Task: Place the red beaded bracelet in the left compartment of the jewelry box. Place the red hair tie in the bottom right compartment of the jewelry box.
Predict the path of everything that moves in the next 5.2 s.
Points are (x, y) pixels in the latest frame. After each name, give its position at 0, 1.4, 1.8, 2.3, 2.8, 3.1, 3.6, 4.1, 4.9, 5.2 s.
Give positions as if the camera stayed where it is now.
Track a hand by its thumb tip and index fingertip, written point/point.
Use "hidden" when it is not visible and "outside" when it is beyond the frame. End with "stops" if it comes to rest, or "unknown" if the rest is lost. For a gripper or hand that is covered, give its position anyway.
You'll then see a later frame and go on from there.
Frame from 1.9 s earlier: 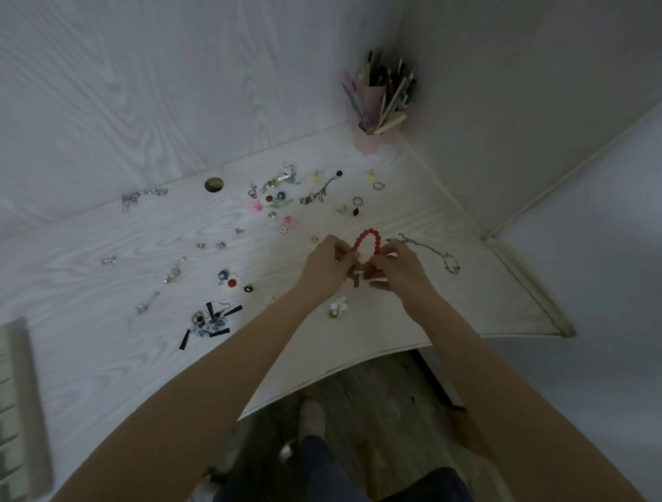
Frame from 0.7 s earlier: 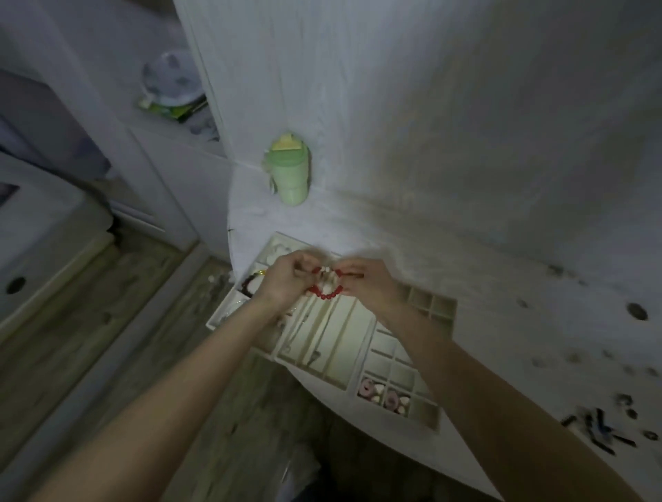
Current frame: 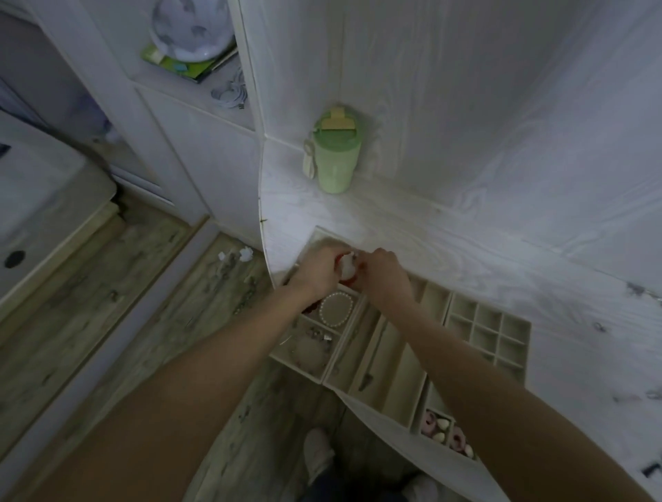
left hand: (338, 261)/(351, 249) (333, 275)/(344, 259) (335, 273)/(347, 262) (333, 277)/(352, 267) (335, 278)/(348, 258) (345, 266)/(357, 252) (551, 301)/(557, 289) outside outside outside
right hand: (360, 269)/(355, 265) (370, 280)/(364, 271) (373, 280)/(362, 270) (373, 287)/(357, 274) (371, 287)/(357, 275) (385, 282)/(367, 265) (590, 344)/(580, 311) outside outside outside

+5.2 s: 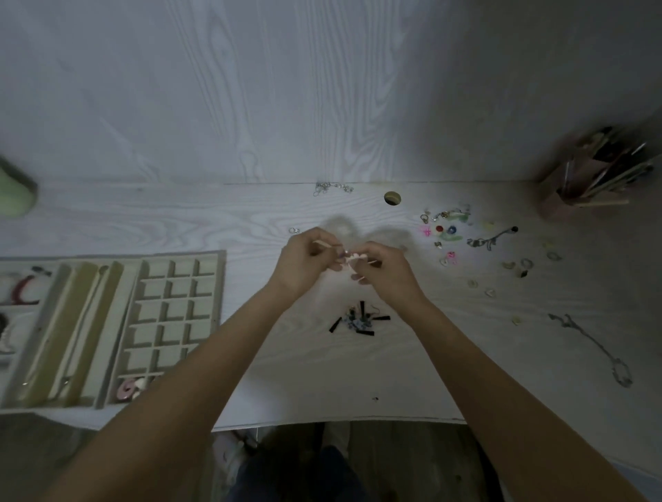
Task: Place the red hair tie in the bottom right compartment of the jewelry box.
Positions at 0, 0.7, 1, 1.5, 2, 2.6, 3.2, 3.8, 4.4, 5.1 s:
small red and white flower accessory: (357, 258) (133, 322) (125, 353) (137, 362) (131, 364) (117, 371) (122, 369) stops
small blue and white flower accessory: (342, 256) (95, 333) (89, 358) (110, 356) hidden hidden hidden hidden hidden hidden
left hand: (339, 249)/(339, 250) (95, 336)/(99, 329) (96, 361)/(87, 359) (113, 357)/(109, 359) (109, 357)/(113, 350) (101, 348)/(110, 337) (107, 351)/(113, 346) (106, 355)/(115, 347) stops
right hand: (353, 260)/(345, 255) (127, 326)/(133, 317) (127, 351)/(122, 343) (133, 364)/(133, 356) (122, 362)/(128, 350) (117, 364)/(132, 355) (130, 355)/(138, 354) (124, 354)/(127, 347) (131, 354)/(137, 349) (129, 355)/(135, 350)

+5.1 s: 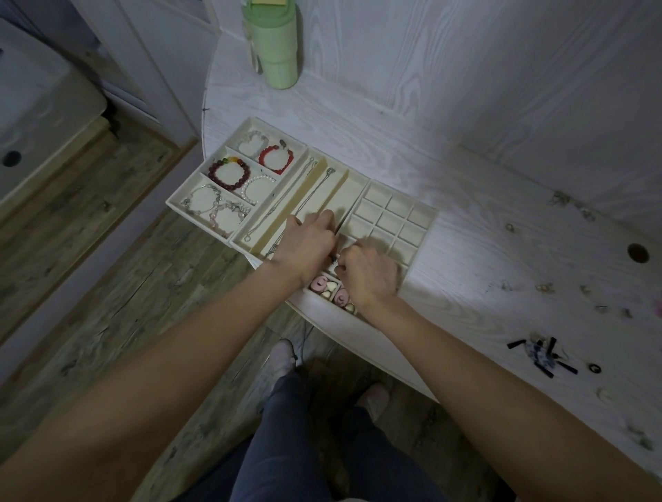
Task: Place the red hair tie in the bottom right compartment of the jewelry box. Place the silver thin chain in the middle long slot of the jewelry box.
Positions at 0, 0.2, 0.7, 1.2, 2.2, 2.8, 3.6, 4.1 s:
thin silver chain with dark pendant: hidden hidden hidden outside outside outside outside (511, 195)
left hand: (329, 253)/(333, 249) (330, 254)/(333, 249) (340, 249)/(346, 238) (490, 265)/(487, 259) outside outside (610, 155)/(625, 157) (447, 209)/(437, 207)
right hand: (342, 260)/(343, 258) (338, 260)/(343, 260) (361, 251)/(355, 255) (521, 285)/(509, 278) outside outside (659, 277)/(635, 262) (497, 191)/(492, 201)

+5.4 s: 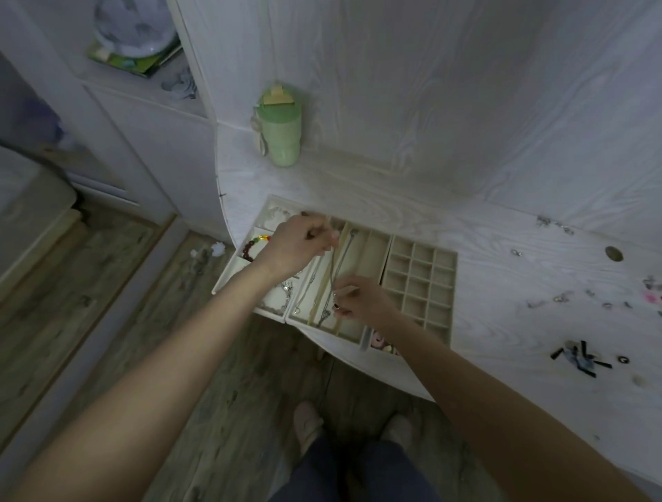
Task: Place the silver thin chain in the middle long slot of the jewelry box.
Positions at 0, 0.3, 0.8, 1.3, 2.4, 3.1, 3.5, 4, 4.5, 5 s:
thin silver chain with dark pendant: (333, 271) (332, 279) (324, 291) (340, 289) (348, 277) stops
left hand: (335, 230)/(337, 243) (332, 239)/(333, 253) (329, 250)/(328, 251) (360, 233)/(369, 227) (359, 210)/(367, 214) (349, 251)/(355, 256) (342, 253)/(349, 250) (334, 303)/(342, 246) (337, 314)/(342, 252) (340, 283)/(347, 248)
right hand: (335, 303)/(332, 296) (330, 308)/(330, 309) (333, 311)/(333, 310) (350, 254)/(347, 240) (359, 229)/(358, 223) (362, 228)/(361, 229) (368, 228)/(362, 227) (351, 273)/(345, 265) (350, 275)/(345, 265) (358, 258)/(352, 250)

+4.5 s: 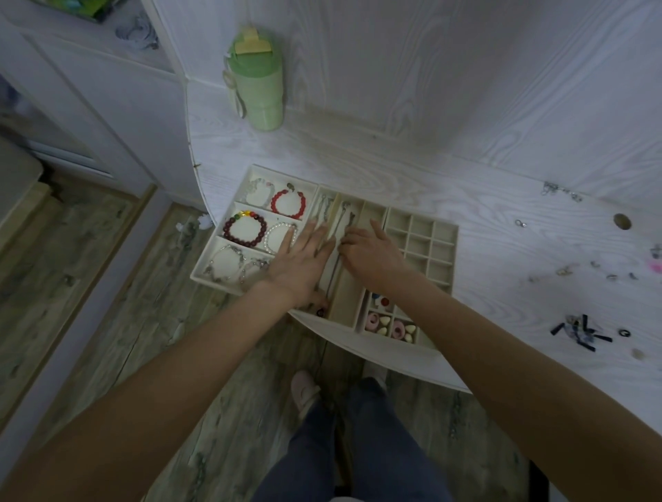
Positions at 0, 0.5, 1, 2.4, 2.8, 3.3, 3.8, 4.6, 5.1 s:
thin silver chain with looped end: hidden hidden outside outside outside outside outside (413, 294) (380, 306)
left hand: (329, 295)/(332, 228) (331, 263)/(338, 224) (469, 250)/(467, 238) outside outside (661, 256)/outside (494, 233)/(510, 230) (351, 232)/(367, 230) (348, 244)/(356, 242)
right hand: (342, 254)/(336, 243) (350, 236)/(344, 226) (504, 260)/(489, 249) outside outside outside (511, 274)/(501, 281) (354, 297)/(359, 301) (345, 304)/(340, 306)

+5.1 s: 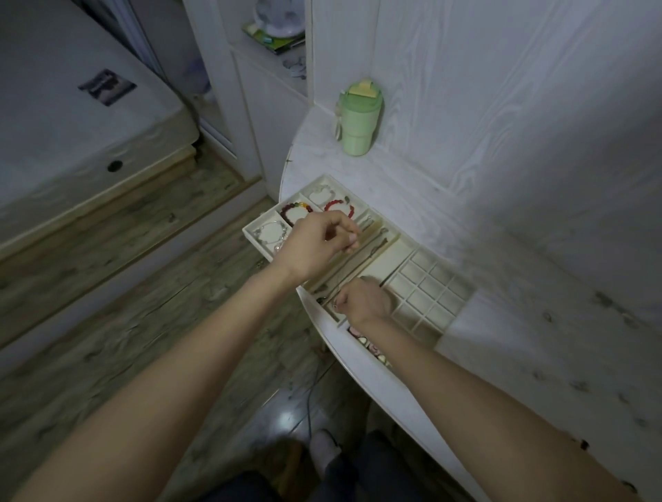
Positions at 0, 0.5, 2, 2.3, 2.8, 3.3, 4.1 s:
thin silver chain with looped end: (343, 274) (354, 284) (378, 280) (382, 265) (386, 264) (390, 257) (387, 254)
left hand: (353, 237)/(358, 236) (369, 252)/(373, 253) (361, 284)/(371, 234) (363, 279)/(369, 225) (363, 258)/(384, 233) (371, 265)/(394, 251) (373, 265)/(389, 249)
right hand: (342, 302)/(338, 303) (366, 276)/(365, 258) (402, 256)/(396, 252) (405, 244)/(402, 240) (401, 239)/(396, 239) (406, 236)/(399, 238) (396, 238)/(401, 246)

